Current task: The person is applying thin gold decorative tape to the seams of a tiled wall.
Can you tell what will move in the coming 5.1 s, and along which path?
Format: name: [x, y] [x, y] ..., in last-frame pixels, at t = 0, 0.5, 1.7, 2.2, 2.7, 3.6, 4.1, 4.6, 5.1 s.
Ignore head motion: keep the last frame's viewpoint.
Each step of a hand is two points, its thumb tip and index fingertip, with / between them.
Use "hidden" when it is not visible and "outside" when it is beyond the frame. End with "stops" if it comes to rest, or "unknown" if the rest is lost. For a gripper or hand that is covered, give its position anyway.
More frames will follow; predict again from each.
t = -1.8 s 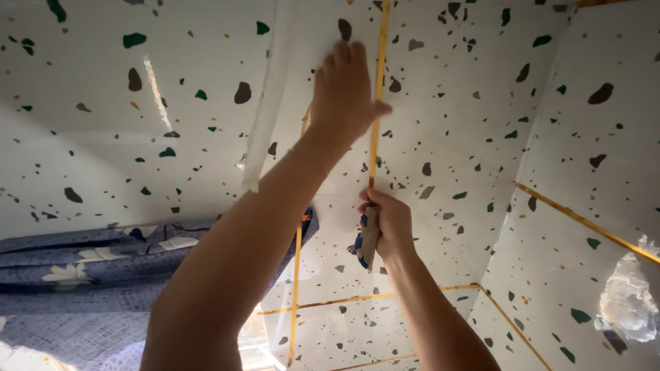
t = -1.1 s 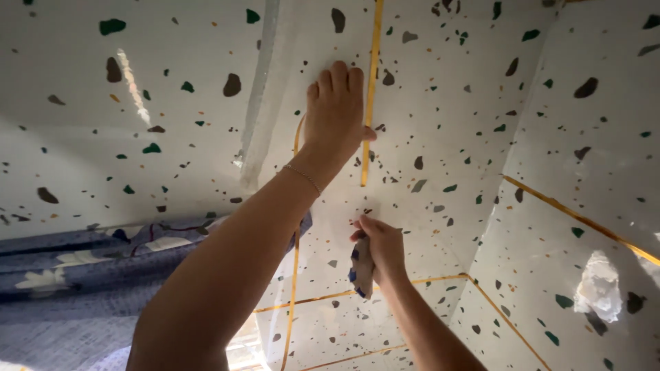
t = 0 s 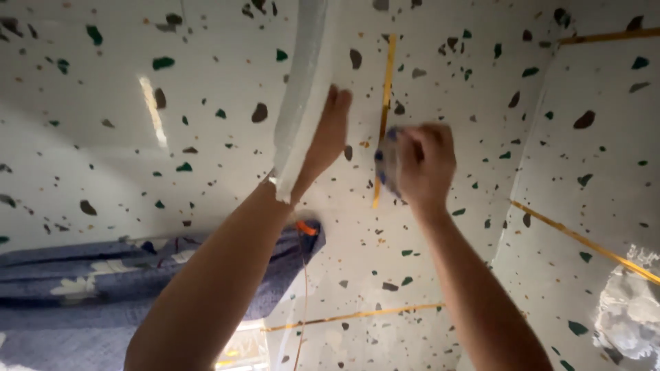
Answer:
blue and grey patterned rag: [388, 163] [371, 56] [356, 217] [372, 164] [382, 61] [481, 139] [430, 192] [414, 202] [358, 281]
long gold tape strip with white backing: [305, 289] [268, 274] [263, 280] [283, 281] [286, 268] [283, 297] [298, 294] [307, 309] [300, 315]
left hand: [349, 114]/[345, 97] [306, 133]/[302, 116] [152, 298]/[146, 289] [148, 283]/[143, 278] [336, 107]/[337, 99] [341, 99]/[342, 86] [342, 110]/[342, 106] [339, 126]/[339, 115] [341, 145]/[344, 130]
right hand: [402, 133]/[403, 132] [381, 38]/[379, 37] [357, 213]/[357, 206] [382, 149]/[382, 145] [389, 44]/[391, 44] [495, 136]/[492, 137] [430, 200]/[428, 186] [420, 209]/[418, 198] [364, 284]/[355, 282]

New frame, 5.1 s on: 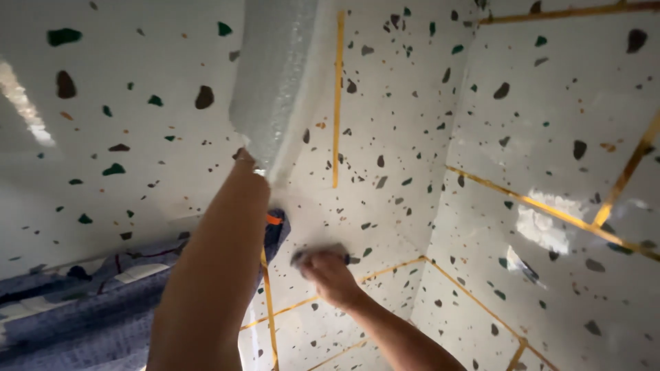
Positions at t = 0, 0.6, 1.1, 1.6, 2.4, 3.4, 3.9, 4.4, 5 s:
blue and grey patterned rag: [320, 256] [395, 234] [348, 315] [324, 359] outside outside outside outside outside
long gold tape strip with white backing: [269, 304] [306, 330] [292, 360] outside outside outside outside outside outside
left hand: [290, 128]/[291, 112] [325, 200]/[331, 172] [282, 275]/[301, 265] [287, 307]/[294, 289] outside/[186, 370] outside outside outside outside
right hand: [326, 258]/[317, 257] [401, 226]/[413, 213] [345, 280]/[338, 281] [305, 323]/[297, 322] [185, 370]/[184, 369] outside outside outside outside

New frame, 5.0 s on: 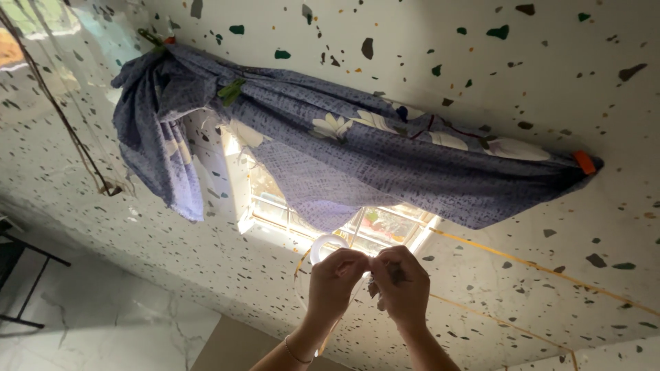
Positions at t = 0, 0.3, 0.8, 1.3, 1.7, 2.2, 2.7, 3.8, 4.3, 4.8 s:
blue and grey patterned rag: [378, 290] [393, 288] [436, 276] [530, 221] [582, 106] [482, 211] [618, 212] outside outside outside
long gold tape strip with white backing: [335, 325] [360, 306] [391, 310] [446, 239] [471, 189] [467, 128] [544, 45] outside outside outside
left hand: [366, 263]/[370, 261] [369, 247]/[371, 245] [434, 253]/[434, 239] [497, 153]/[498, 143] [561, 28]/[577, 32] outside outside outside outside outside
right hand: [374, 261]/[376, 262] [402, 250]/[401, 253] [445, 232]/[441, 234] [560, 167]/[563, 156] [572, 61]/[585, 56] [485, 159]/[477, 161] outside/[647, 147] unknown

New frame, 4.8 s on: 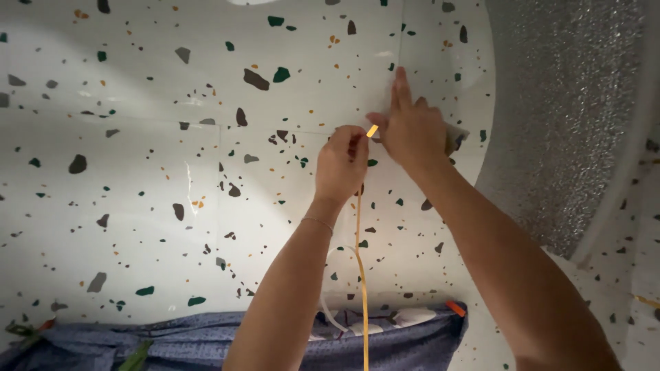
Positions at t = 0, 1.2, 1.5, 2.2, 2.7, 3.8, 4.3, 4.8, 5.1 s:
blue and grey patterned rag: [453, 138] [434, 249] [484, 272] [416, 170] [415, 123] [448, 122] [442, 111] [405, 78] [399, 87]
long gold tape strip with white backing: [358, 249] [368, 270] [375, 284] [381, 288] [334, 283] [337, 264] [337, 269] [344, 241] [361, 227]
left hand: [364, 138]/[362, 134] [356, 131]/[354, 129] [368, 147]/[360, 149] [363, 143]/[338, 95] [355, 156]/[339, 115] [357, 161]/[343, 123] [362, 138]/[354, 120] [358, 139]/[339, 118] [281, 80]/[337, 80]
right hand: [372, 116]/[398, 79] [381, 236]/[377, 235] [421, 260]/[417, 255] [418, 145]/[420, 141] [412, 115]/[417, 113] [389, 82]/[399, 52] [386, 68]/[399, 34] [407, 74]/[413, 65] [406, 81]/[410, 79]

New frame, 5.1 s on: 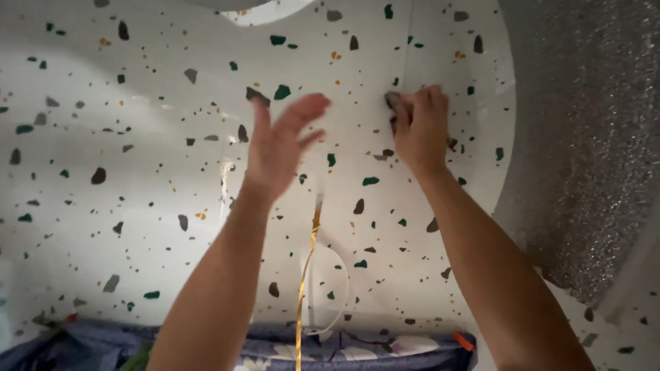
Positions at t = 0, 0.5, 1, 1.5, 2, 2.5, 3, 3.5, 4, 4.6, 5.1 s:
blue and grey patterned rag: [395, 108] [408, 46] [410, 6] [417, 104] [402, 140] [415, 63] outside [415, 56] [405, 163] [360, 202] [362, 206]
long gold tape strip with white backing: [306, 270] [306, 270] [306, 270] [306, 270] [306, 270] [306, 270] [306, 270] [306, 270] [306, 270] [293, 298] [298, 290]
left hand: [265, 98]/[324, 100] [372, 133]/[366, 95] [370, 137]/[364, 102] [355, 157]/[351, 115] [346, 155]/[347, 124] [352, 136]/[356, 110] [350, 144]/[351, 114] [347, 144]/[353, 114] [311, 201]/[328, 182] [325, 187]/[331, 182] [331, 174]/[336, 175]
right hand: [403, 102]/[407, 100] [419, 45]/[418, 44] [424, 10]/[422, 13] [430, 108]/[428, 111] [409, 140]/[409, 144] [424, 58]/[422, 59] outside [427, 56]/[424, 60] [415, 163]/[417, 167] [346, 192]/[351, 172] [342, 169]/[342, 166]

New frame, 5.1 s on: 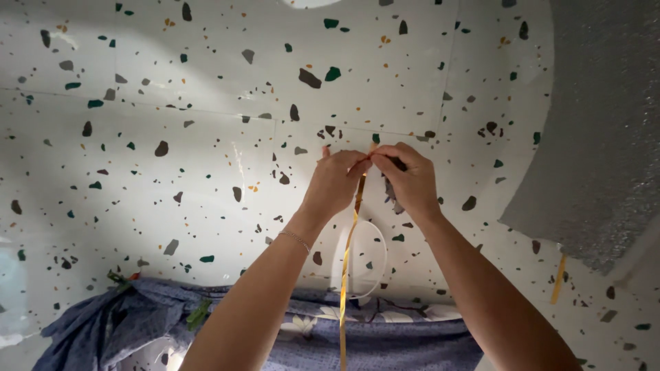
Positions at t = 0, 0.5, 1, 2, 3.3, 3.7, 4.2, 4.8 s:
blue and grey patterned rag: [392, 191] [401, 204] [450, 101] [473, 46] [472, 36] [470, 32] [475, 20] [469, 20]
long gold tape strip with white backing: [345, 258] [350, 263] [420, 174] [452, 118] [448, 109] [446, 106] stops
left hand: [365, 161]/[369, 162] [345, 157]/[353, 143] [394, 104]/[401, 96] [459, 56]/[454, 71] [454, 47]/[450, 59] stops
right hand: [376, 157]/[375, 153] [396, 177]/[400, 180] [461, 40]/[454, 44] outside/[467, 1] outside outside outside outside

